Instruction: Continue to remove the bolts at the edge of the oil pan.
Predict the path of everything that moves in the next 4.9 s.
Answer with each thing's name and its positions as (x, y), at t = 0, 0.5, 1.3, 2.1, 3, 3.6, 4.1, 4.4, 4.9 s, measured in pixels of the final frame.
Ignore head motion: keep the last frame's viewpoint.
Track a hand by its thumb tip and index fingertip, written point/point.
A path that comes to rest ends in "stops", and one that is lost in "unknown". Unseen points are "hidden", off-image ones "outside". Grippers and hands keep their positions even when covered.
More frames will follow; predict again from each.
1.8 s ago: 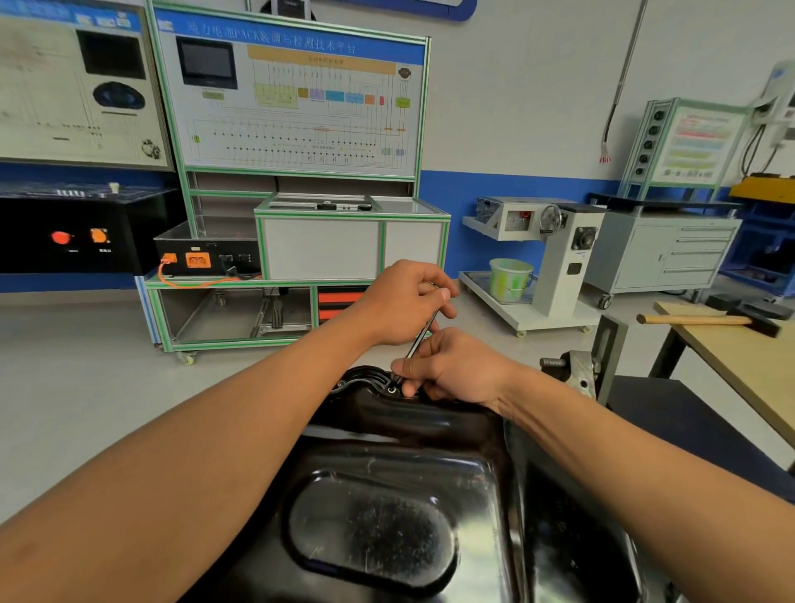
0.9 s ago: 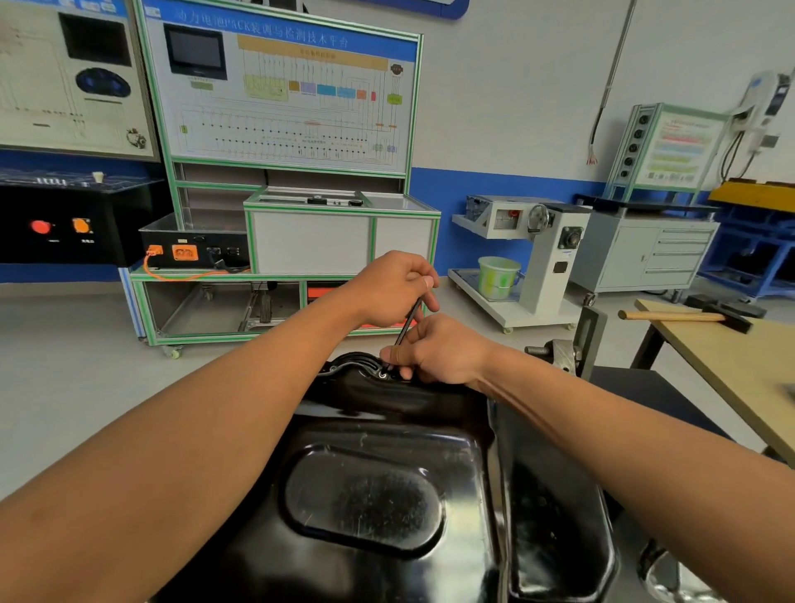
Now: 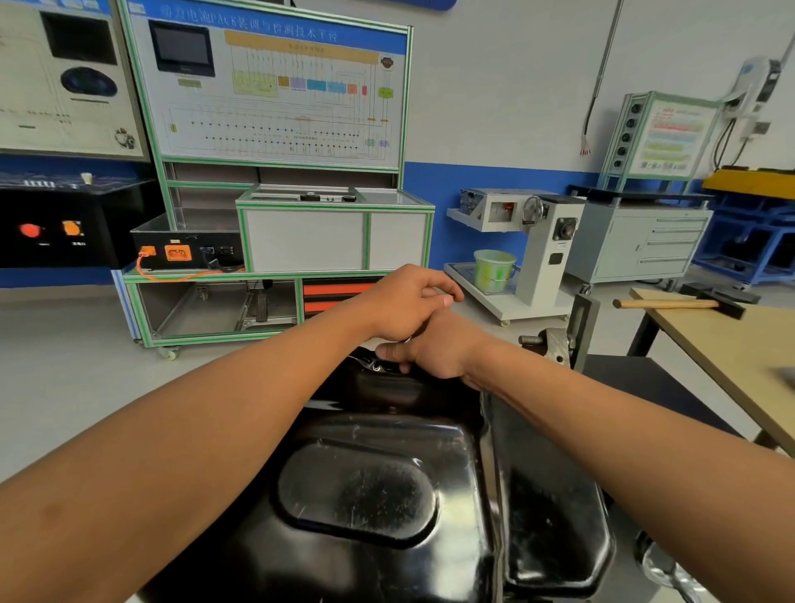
black L-shaped hex key: (412, 336) (408, 319) (336, 313) (305, 339) (386, 316) (395, 326) (395, 321) (397, 325) (410, 324)
left hand: (447, 298)/(459, 300) (431, 281)/(439, 295) (321, 299)/(326, 318) (321, 342)/(301, 353) (378, 275)/(375, 274) (416, 279)/(426, 271) (420, 282)/(430, 273) (423, 281)/(432, 275) (436, 290)/(447, 279)
right hand: (377, 351)/(389, 349) (370, 348)/(383, 344) (363, 354)/(379, 351) (317, 342)/(359, 362) (369, 317)/(391, 345) (382, 313)/(396, 340) (377, 320)/(390, 344) (376, 330)/(393, 354) (373, 349)/(405, 363)

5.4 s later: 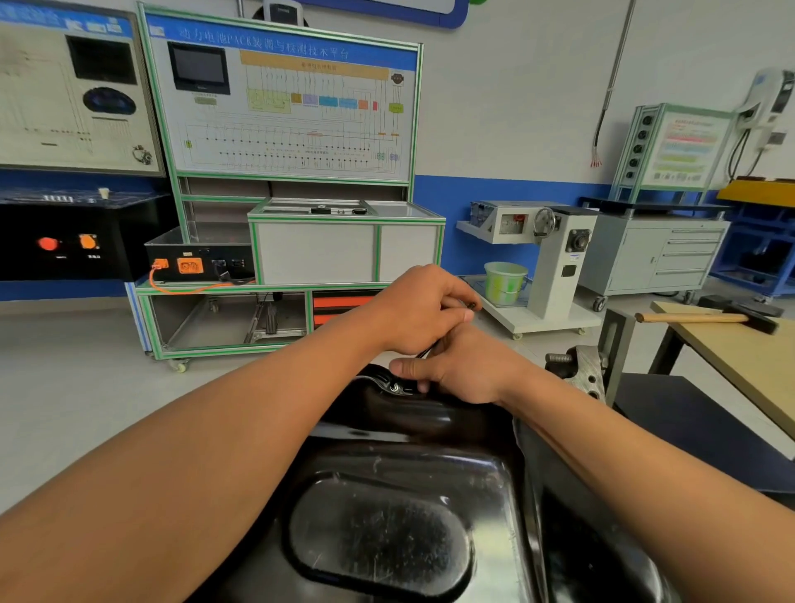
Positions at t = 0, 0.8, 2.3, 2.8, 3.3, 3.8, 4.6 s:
black L-shaped hex key: (427, 352) (423, 353) (338, 315) (371, 325) (376, 321) (371, 330) (380, 361)
left hand: (465, 312)/(479, 302) (461, 310)/(473, 301) (351, 256)/(355, 263) (411, 282)/(416, 283) (336, 360)/(345, 360) (340, 363)/(343, 373) (348, 376)/(353, 378)
right hand: (386, 365)/(411, 368) (385, 368)/(418, 379) (323, 339)/(345, 362) (343, 337)/(351, 347) (353, 331)/(357, 353) (363, 307)/(372, 323) (381, 350)/(415, 370)

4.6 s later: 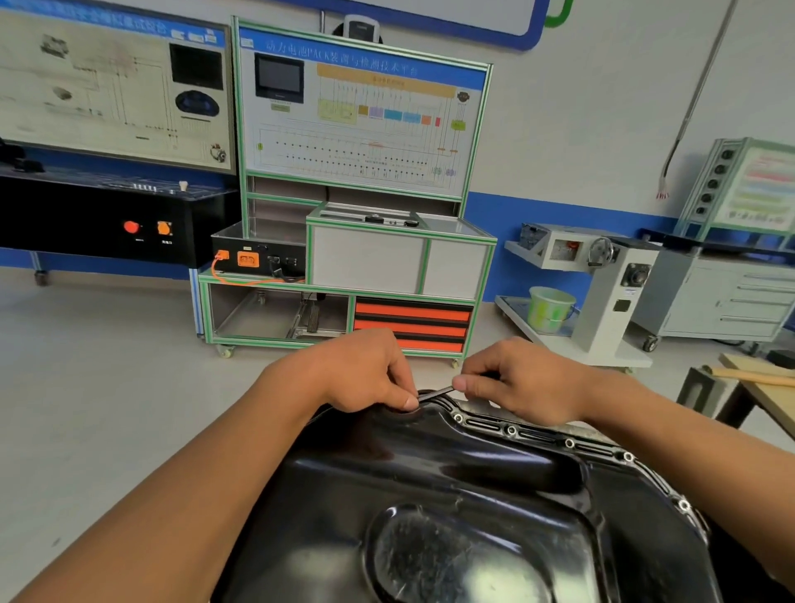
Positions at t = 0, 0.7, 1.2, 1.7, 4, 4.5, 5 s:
black L-shaped hex key: (448, 390) (440, 376) (433, 378) (438, 368) (365, 369) (439, 353) (443, 365)
left hand: (415, 400)/(419, 403) (418, 397)/(421, 400) (422, 393)/(423, 398) (424, 392)/(421, 399) (365, 362)/(366, 379) (420, 377)/(416, 386) (418, 387)/(420, 389)
right hand: (452, 380)/(485, 406) (438, 371)/(466, 381) (423, 367)/(461, 372) (418, 303)/(441, 332) unknown

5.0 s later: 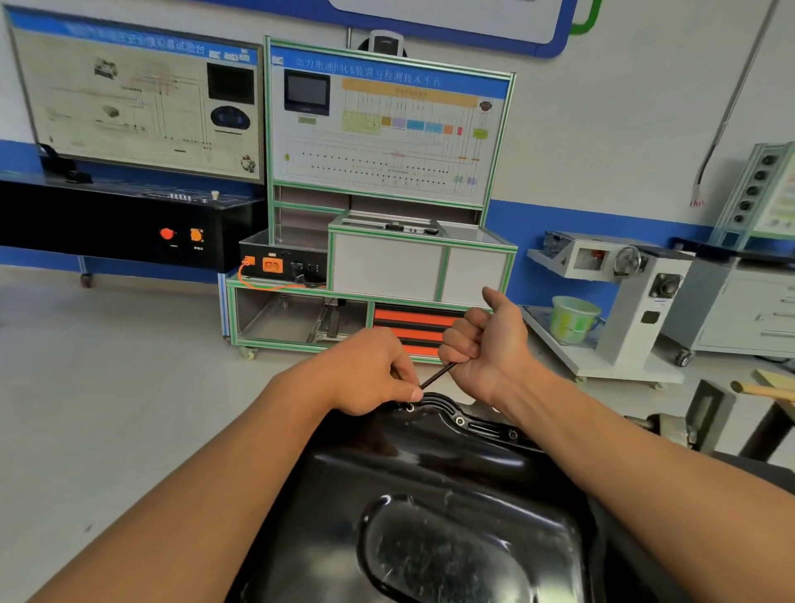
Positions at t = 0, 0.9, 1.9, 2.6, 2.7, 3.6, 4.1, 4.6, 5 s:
black L-shaped hex key: (446, 369) (457, 376) (380, 332) (410, 363) (412, 366) (400, 395) (380, 347) (327, 363) (323, 346)
left hand: (421, 390)/(423, 392) (416, 401)/(425, 403) (356, 363)/(356, 359) (370, 382)/(377, 372) (369, 385)/(377, 376) (363, 391)/(377, 389) (383, 368)/(372, 382) (350, 364)/(353, 368) (333, 340)/(339, 350)
right hand: (480, 293)/(491, 329) (459, 347)/(506, 371) (405, 302)/(403, 311) (441, 339)/(451, 357) (441, 343)/(451, 362) (404, 385)/(468, 401) (365, 335)/(395, 329) (294, 333)/(293, 344) (298, 300)/(301, 315)

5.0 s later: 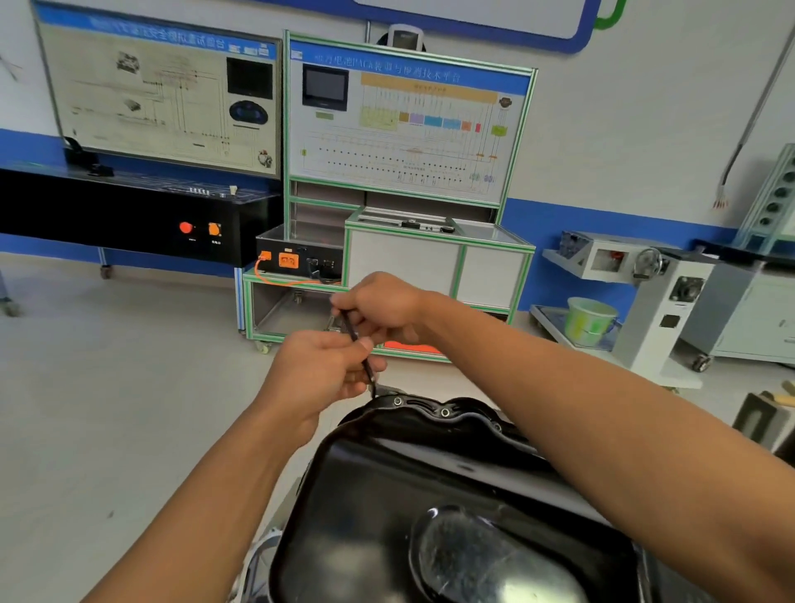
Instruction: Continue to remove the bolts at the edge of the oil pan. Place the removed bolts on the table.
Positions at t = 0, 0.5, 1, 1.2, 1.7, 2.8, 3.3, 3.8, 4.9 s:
black L-shaped hex key: (359, 348) (438, 372) (444, 372) (445, 376) (446, 373) (412, 349) (390, 287) (404, 354) (394, 361)
left hand: (371, 343)/(377, 353) (402, 386)/(416, 370) (406, 384)/(419, 370) (410, 386)/(423, 374) (400, 376)/(419, 378) (406, 394)/(408, 368) (371, 306)/(375, 296) (419, 327)/(425, 327) (372, 341)/(396, 332)
right hand: (334, 301)/(338, 316) (474, 347)/(466, 352) (483, 351)/(474, 358) (484, 358)/(474, 366) (495, 356)/(485, 360) (421, 308)/(419, 314) (403, 251)/(406, 261) (394, 353)/(402, 361) (385, 380)/(411, 392)

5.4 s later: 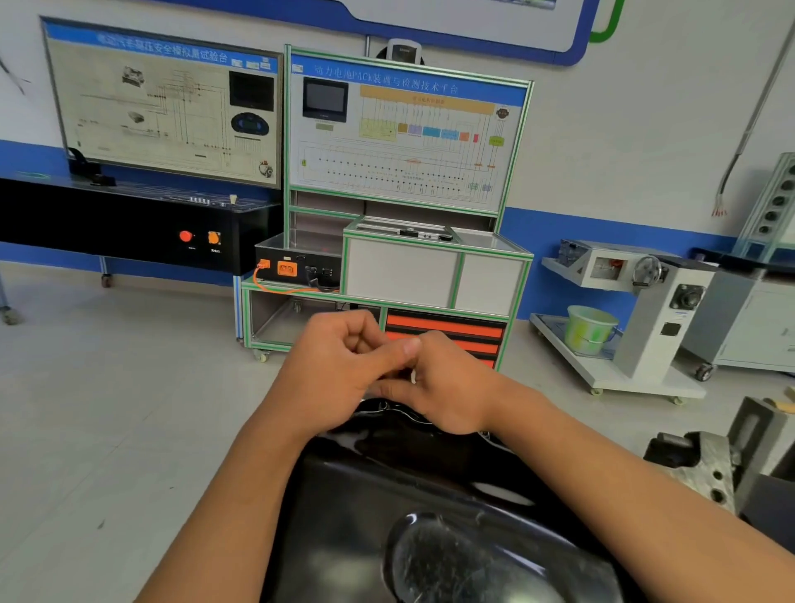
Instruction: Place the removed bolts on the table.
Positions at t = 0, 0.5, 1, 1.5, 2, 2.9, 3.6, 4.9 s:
black L-shaped hex key: (388, 362) (397, 364) (381, 367) (371, 373) (378, 364) (391, 349) (391, 352) (381, 365)
left hand: (416, 339)/(389, 362) (398, 341)/(421, 345) (372, 322)/(392, 330) (393, 312)/(360, 356) (409, 347)/(425, 353) (385, 329)/(418, 347) (382, 324)/(412, 336) (371, 316)/(389, 341)
right hand: (370, 380)/(381, 384) (386, 374)/(402, 391) (372, 382)/(392, 395) (371, 383)/(369, 387) (391, 376)/(404, 388) (384, 381)/(405, 400) (379, 375)/(400, 393) (370, 379)/(389, 397)

